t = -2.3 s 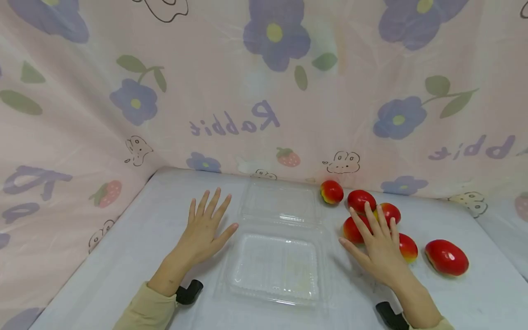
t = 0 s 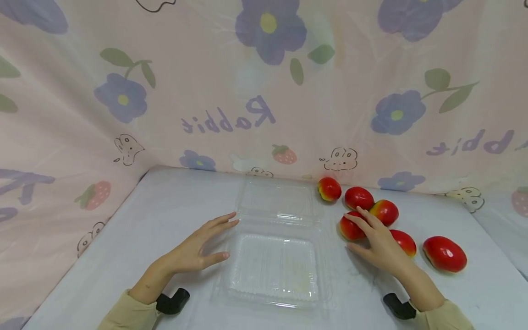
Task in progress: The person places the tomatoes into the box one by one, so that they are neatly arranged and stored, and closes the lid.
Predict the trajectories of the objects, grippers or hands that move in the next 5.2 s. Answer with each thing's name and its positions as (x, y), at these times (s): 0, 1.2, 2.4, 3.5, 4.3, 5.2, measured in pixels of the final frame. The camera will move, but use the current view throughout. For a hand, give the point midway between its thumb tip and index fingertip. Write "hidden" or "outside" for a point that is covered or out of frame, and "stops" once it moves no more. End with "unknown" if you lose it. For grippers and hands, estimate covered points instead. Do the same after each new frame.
red and yellow tomato with green stem: (353, 226) (354, 223) (351, 219) (337, 220) (320, 221) (299, 217)
right hand: (351, 234) (355, 226) (357, 224) (342, 223) (325, 223) (305, 221)

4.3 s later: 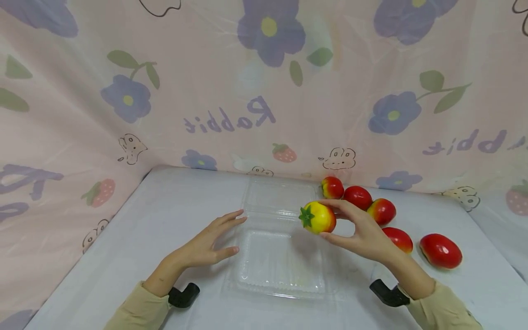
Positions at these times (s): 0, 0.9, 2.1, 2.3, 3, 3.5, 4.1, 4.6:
red and yellow tomato with green stem: (318, 218) (298, 214) (274, 216) (272, 218) (265, 226) (261, 232) stops
right hand: (323, 220) (304, 217) (277, 217) (274, 220) (266, 227) (263, 232) (266, 232) (268, 233)

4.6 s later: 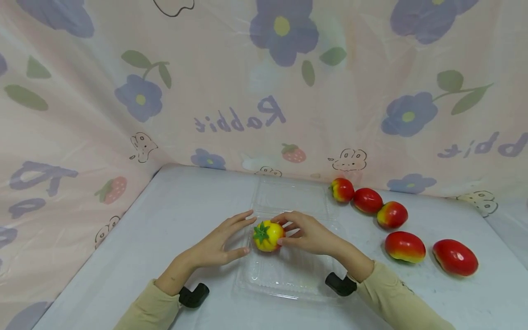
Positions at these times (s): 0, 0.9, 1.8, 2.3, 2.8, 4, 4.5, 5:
right hand: (276, 234) (279, 236) (300, 221) (320, 215) (341, 211) (350, 195) (350, 191) (349, 191)

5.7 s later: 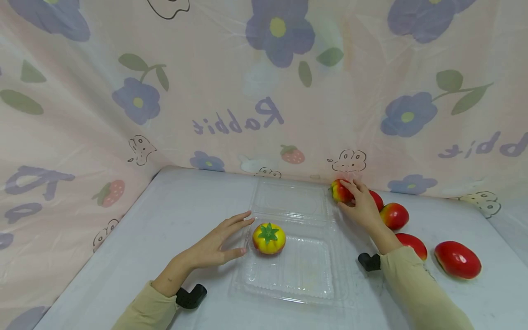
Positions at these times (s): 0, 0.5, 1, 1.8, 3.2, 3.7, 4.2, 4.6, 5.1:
red and yellow tomato with green stem: (342, 191) (342, 190) (344, 190) (349, 191) (348, 201) (336, 210) (327, 219) (320, 226) (311, 233)
right hand: (345, 194) (344, 192) (345, 192) (354, 191) (355, 204) (345, 212) (334, 221) (328, 228) (318, 234)

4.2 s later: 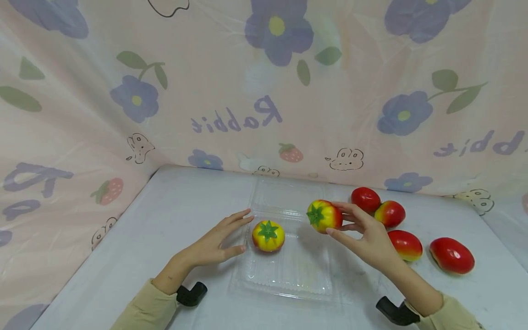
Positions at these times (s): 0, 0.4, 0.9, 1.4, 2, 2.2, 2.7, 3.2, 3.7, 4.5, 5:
red and yellow tomato with green stem: (325, 216) (318, 223) (309, 231) (304, 236) (300, 237) (300, 237) (300, 239) stops
right hand: (332, 219) (326, 225) (316, 231) (310, 236) (306, 236) (306, 237) (307, 242) (308, 241) (313, 239) (331, 231) (349, 225)

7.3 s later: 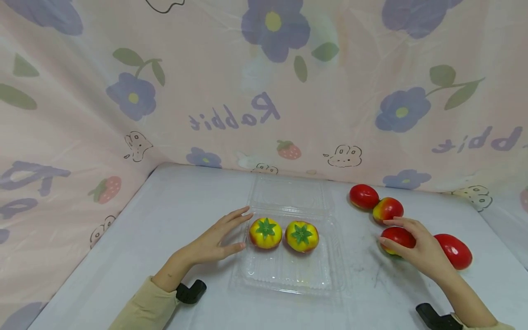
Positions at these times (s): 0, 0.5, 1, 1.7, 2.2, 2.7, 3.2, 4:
red oval tomato: (398, 241) (400, 244) (401, 245) (400, 244) (394, 242) (383, 239) (372, 238) (358, 230)
right hand: (388, 234) (389, 241) (393, 246) (394, 246) (389, 242) (380, 240) (370, 240) (357, 234)

